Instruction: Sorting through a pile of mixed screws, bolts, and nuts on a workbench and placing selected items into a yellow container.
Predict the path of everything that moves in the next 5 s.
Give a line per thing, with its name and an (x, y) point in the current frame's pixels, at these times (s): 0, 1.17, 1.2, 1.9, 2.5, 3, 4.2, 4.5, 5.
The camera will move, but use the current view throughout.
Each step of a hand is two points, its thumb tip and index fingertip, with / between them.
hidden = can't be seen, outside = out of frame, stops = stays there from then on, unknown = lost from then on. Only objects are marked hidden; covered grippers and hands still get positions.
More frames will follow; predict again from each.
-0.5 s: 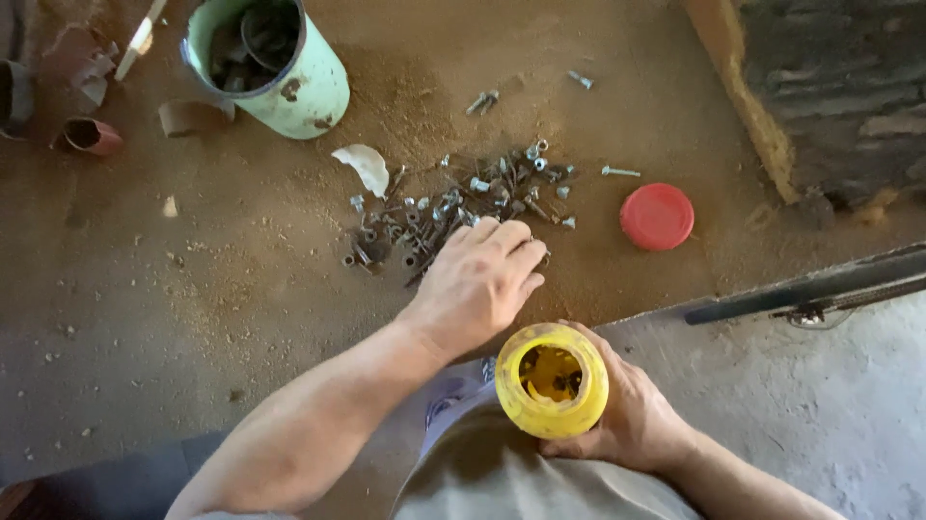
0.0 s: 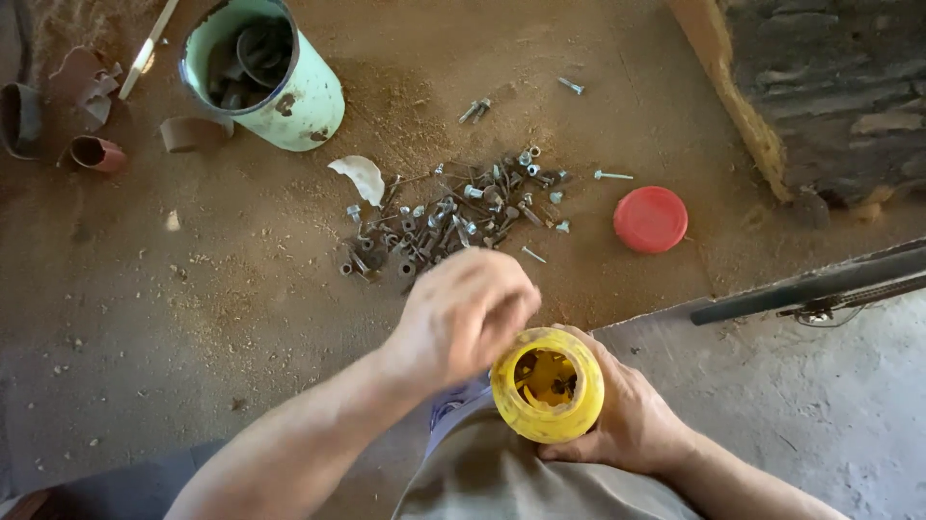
yellow plastic container: (547, 384) (549, 385) (549, 386) (549, 386) (549, 385) (570, 383) (547, 385) stops
left hand: (532, 302)/(526, 309) (545, 218)/(543, 229) (541, 222)/(542, 232) (547, 234)/(555, 235) (542, 259)/(549, 262) (554, 408)/(557, 410) (547, 191)/(545, 183) (554, 340)/(553, 330) (557, 271)/(565, 256)

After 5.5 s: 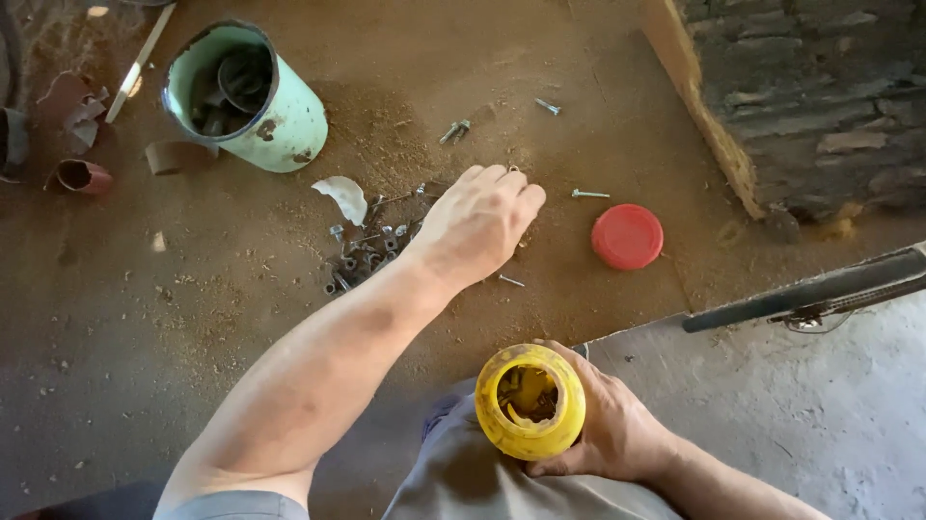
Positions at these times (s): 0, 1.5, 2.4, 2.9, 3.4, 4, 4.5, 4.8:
yellow plastic container: (530, 402) (554, 398) (531, 402) (531, 403) (542, 407) (530, 404) stops
left hand: (517, 207)/(519, 215) (507, 422)/(518, 395) (455, 219)/(454, 217) (451, 266)/(464, 268) (499, 393)/(507, 385) (478, 247)/(458, 198) (478, 266)/(471, 246) (449, 273)/(433, 263)

